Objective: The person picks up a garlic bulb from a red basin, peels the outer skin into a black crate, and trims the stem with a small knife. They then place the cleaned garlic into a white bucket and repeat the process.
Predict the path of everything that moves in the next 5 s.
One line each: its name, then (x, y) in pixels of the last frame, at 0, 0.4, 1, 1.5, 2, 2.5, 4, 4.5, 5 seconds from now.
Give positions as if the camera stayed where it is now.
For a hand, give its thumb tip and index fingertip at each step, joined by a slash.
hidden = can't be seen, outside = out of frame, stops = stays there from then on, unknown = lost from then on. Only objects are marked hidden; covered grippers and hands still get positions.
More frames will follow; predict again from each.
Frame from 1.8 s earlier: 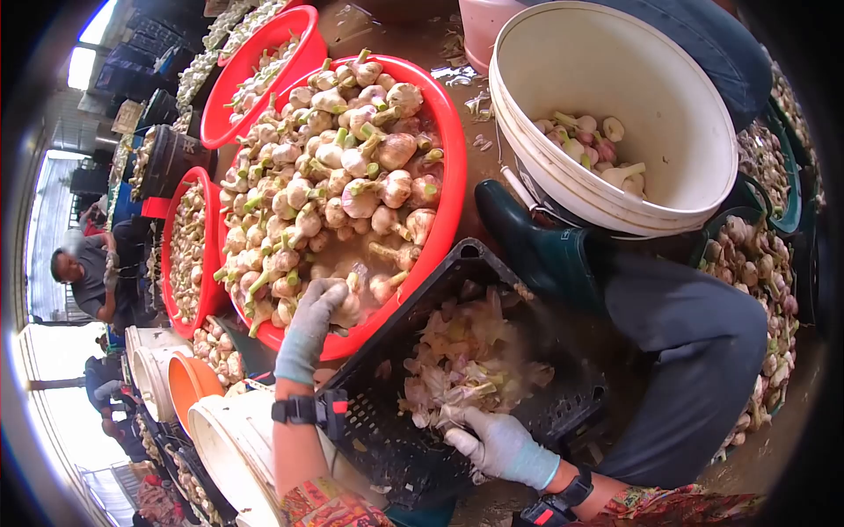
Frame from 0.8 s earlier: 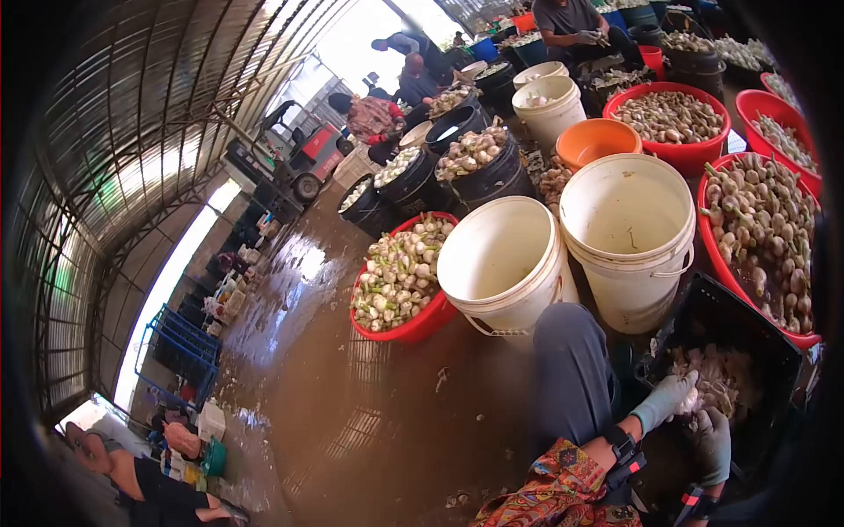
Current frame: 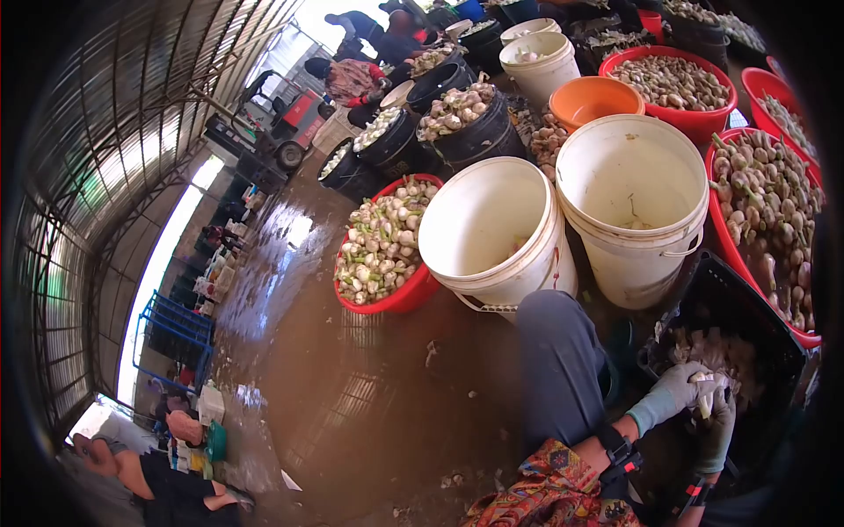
garlic bulb: hidden hidden hidden hidden hidden hidden (791, 269) (750, 363) (713, 375)
left hand: (711, 387)/(709, 372) (715, 388)/(715, 383) (713, 384)/(714, 360) (701, 384)/(705, 366) (713, 385)/(716, 388) (710, 378)/(710, 388) (788, 273)/(787, 260) (748, 355)/(750, 351) (718, 379)/(712, 356)
right hand: (721, 389)/(713, 380) (732, 383)/(730, 377) (719, 385)/(715, 378) (724, 389)/(730, 391) (747, 382)/(742, 379) (734, 382)/(730, 384) (761, 389)/(758, 384) (742, 394)/(754, 375) (712, 397)/(714, 381)

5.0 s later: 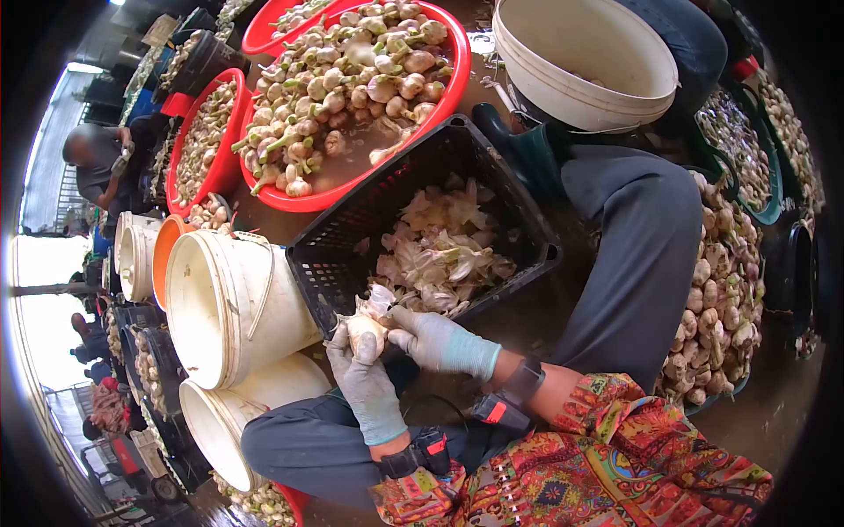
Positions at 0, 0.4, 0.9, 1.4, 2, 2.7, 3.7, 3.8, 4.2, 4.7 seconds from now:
garlic bulb: (364, 331) (373, 336) (373, 333) (385, 324) (356, 326) (370, 321) hidden hidden hidden hidden
garlic bulb: hidden hidden hidden hidden hidden hidden (414, 286) (414, 286) (413, 273) (383, 289)
small knife: hidden hidden hidden hidden (395, 313) hidden (454, 244) (461, 238) hidden hidden
left hand: (359, 339)/(347, 323) (373, 336)/(367, 323) (382, 338)/(366, 318) (375, 330)/(379, 315) (342, 342)/(350, 319) (366, 338)/(355, 318) (351, 279)/(353, 273) (377, 267)/(377, 261) (394, 278)/(390, 274) (396, 329)/(369, 309)
right hand: (392, 333)/(382, 317) (397, 341)/(397, 326) (384, 317)/(379, 312) (388, 301)/(386, 290) (375, 335)/(389, 317) (388, 317)/(382, 312) (432, 254)/(440, 236) (438, 249)/(446, 235) (446, 249)/(452, 238) (396, 299)/(385, 268)

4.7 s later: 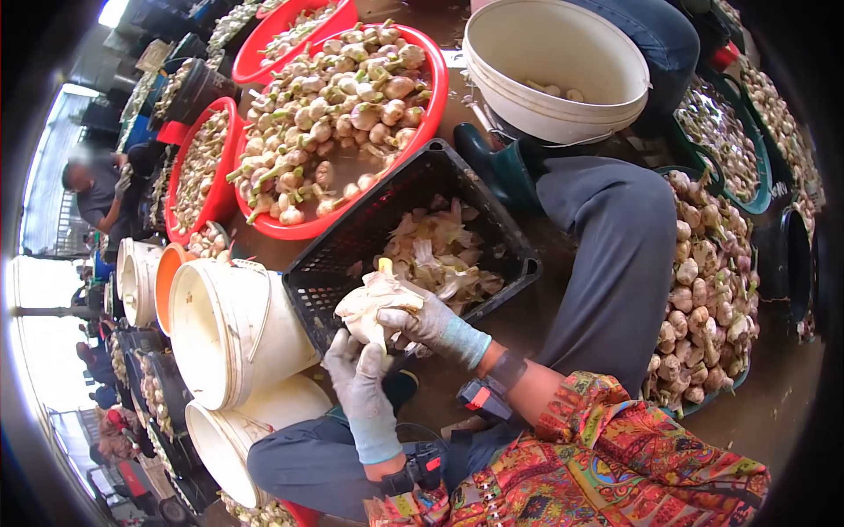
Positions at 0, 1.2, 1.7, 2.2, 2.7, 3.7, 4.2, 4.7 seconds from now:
garlic bulb: (368, 311) (363, 367) (366, 367) hidden hidden hidden hidden hidden
small knife: hidden (414, 312) hidden hidden hidden (378, 346) (401, 347) (394, 345)
left hand: (381, 348)/(357, 330) (374, 385)/(351, 346) (322, 371)/(367, 352) (169, 363)/(173, 326) (335, 210)/(331, 191) (333, 364)/(352, 352) (354, 362)/(365, 345) (362, 364)/(355, 339)
right hand: (379, 320)/(370, 292) (393, 336)/(395, 317) (381, 334)/(389, 330) (370, 322)/(383, 327) (398, 275)/(407, 290) (385, 357)/(377, 353) (396, 359)/(394, 351) (376, 349)/(368, 339)

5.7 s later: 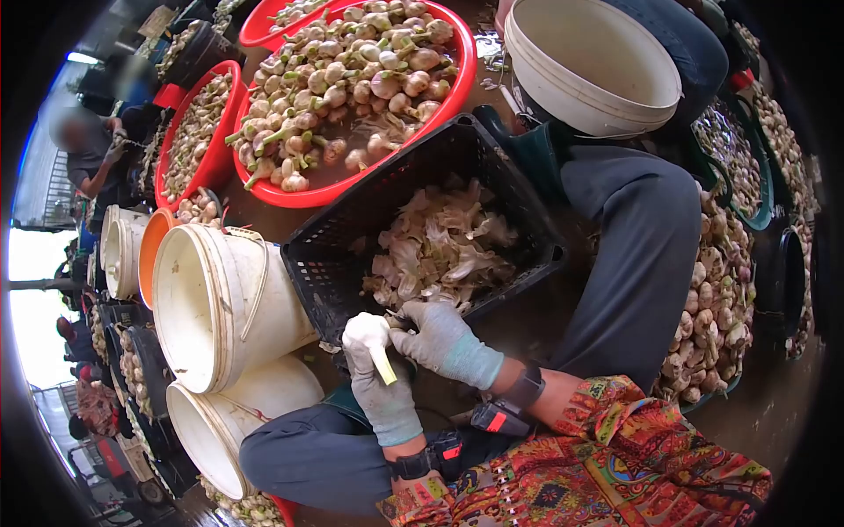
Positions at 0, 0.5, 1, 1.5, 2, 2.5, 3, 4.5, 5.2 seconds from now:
garlic bulb: (367, 335) (385, 320) (373, 330) (384, 325) (353, 347) hidden hidden hidden hidden
garlic bulb: hidden hidden hidden hidden hidden hidden (296, 183) (367, 344) (365, 354)
small knife: (400, 320) (413, 304) (410, 304) (424, 276) hidden hidden hidden hidden hidden
left hand: (350, 346)/(363, 324) (385, 347)/(375, 330) (371, 353)/(377, 335) (374, 348)/(391, 350) (352, 368)/(369, 361) (144, 358)/(152, 312) (301, 181)/(296, 174) (349, 329)/(362, 324) (350, 343)/(364, 336)
right hand: (391, 336)/(401, 323) (406, 308)/(416, 300) (389, 317)/(386, 304) (402, 288)/(411, 289) (422, 265)/(427, 266) (400, 294)/(413, 293) (410, 268)/(415, 268) (389, 356)/(381, 335) (383, 367)/(379, 358)

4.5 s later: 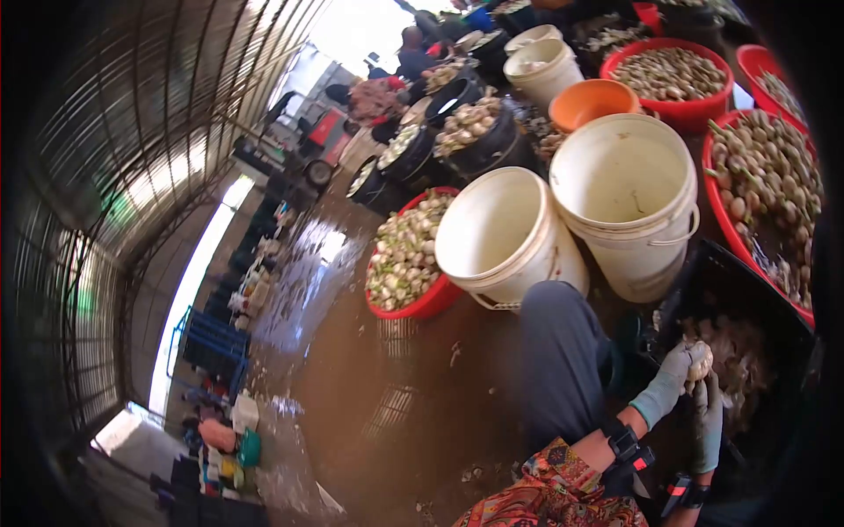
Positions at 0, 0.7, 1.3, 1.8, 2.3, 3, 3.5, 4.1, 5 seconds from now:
garlic bulb: (696, 360) (673, 358) (677, 362) (688, 363) (693, 363) (714, 367) (699, 357) (708, 366) (695, 361)
left hand: (702, 340)/(705, 348) (678, 341)/(684, 350) (678, 343)/(683, 359) (696, 362)/(695, 359) (695, 364)/(689, 359) (695, 349)/(698, 341) (697, 369)/(706, 352) (709, 375)/(709, 365) (682, 360)/(694, 371)
right hand: (703, 383)/(704, 368) (677, 379)/(674, 371) (684, 379)/(686, 376) (698, 386)/(705, 370) (711, 370)/(710, 357) (727, 372)/(726, 364) (732, 381)/(752, 369) (724, 372)/(724, 366) (729, 357)/(724, 362)

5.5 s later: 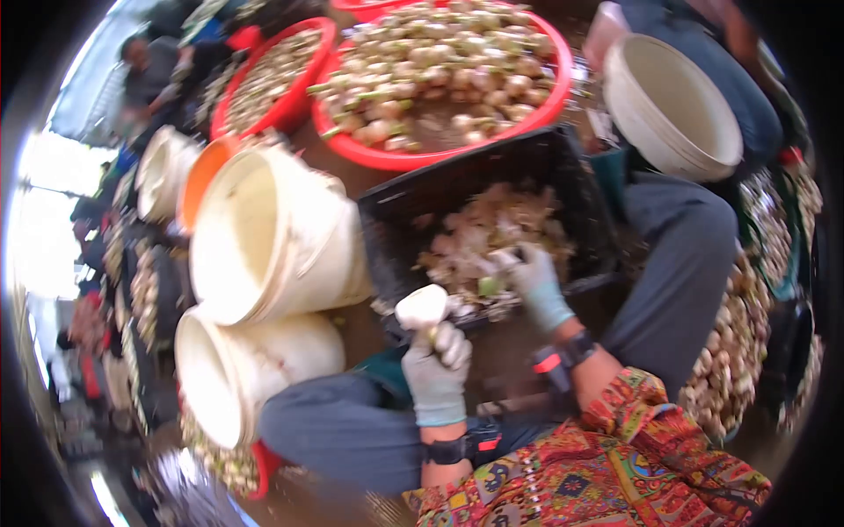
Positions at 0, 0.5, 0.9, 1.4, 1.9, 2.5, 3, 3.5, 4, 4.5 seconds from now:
garlic bulb: hidden hidden hidden hidden (375, 143) (463, 290) (452, 304) (434, 302) (440, 302) (450, 309)
left hand: (418, 323)/(440, 313) (230, 230)/(256, 186) (423, 147)/(415, 141) (403, 135)/(394, 134) (388, 148)/(376, 145) (461, 285)/(458, 285) (441, 299)/(447, 293) (419, 298)/(428, 286) (426, 298)/(433, 285) (436, 297)/(449, 296)
right hand: (498, 255)/(505, 265) (483, 266)/(488, 265) (504, 242)/(503, 236) (507, 247)/(504, 237) (511, 232)/(506, 233) (486, 277)/(467, 273) (478, 298)/(466, 277) (453, 319)/(447, 299) (460, 310)/(459, 305) (461, 320)/(463, 312)

